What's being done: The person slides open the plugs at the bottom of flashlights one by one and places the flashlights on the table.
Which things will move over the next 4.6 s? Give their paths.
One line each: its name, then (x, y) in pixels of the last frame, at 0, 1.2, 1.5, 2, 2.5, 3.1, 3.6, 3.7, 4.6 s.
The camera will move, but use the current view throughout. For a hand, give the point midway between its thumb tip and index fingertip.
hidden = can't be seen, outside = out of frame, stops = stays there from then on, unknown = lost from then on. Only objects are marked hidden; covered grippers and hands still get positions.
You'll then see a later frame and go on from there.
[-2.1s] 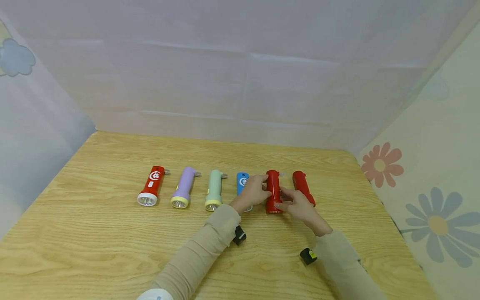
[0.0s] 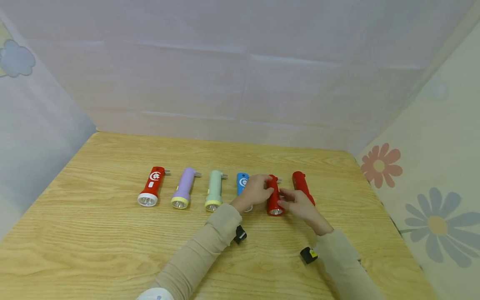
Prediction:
left hand: (278, 184) (300, 176) (302, 174) (301, 171) (302, 173) (303, 175) (303, 175) (303, 175) (305, 170)
right hand: (284, 195) (311, 193) (316, 192) (312, 193) (311, 195) stops

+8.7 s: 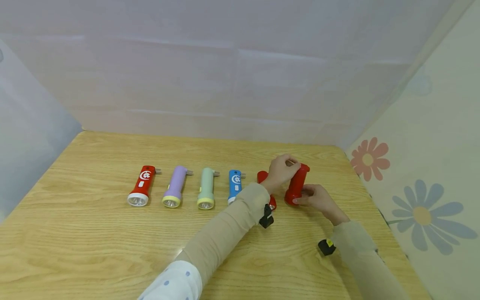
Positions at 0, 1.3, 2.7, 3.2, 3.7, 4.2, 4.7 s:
left hand: (305, 164) (306, 169) (311, 180) stops

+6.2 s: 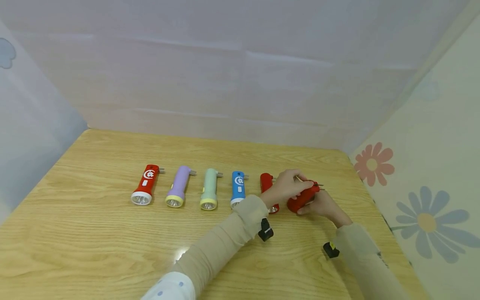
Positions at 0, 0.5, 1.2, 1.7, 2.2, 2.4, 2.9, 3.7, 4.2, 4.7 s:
left hand: (317, 185) (315, 188) (317, 189) (316, 186) (315, 184) (315, 184) (313, 182) (309, 180) (306, 180) (302, 179)
right hand: (302, 201) (303, 202) (303, 201) (303, 200) (304, 207) (304, 208) (305, 210) (305, 211) (305, 208) (308, 200)

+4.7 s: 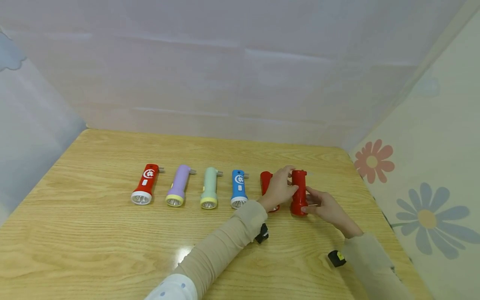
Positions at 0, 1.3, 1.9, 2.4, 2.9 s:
left hand: (303, 177) (298, 182) (298, 192) stops

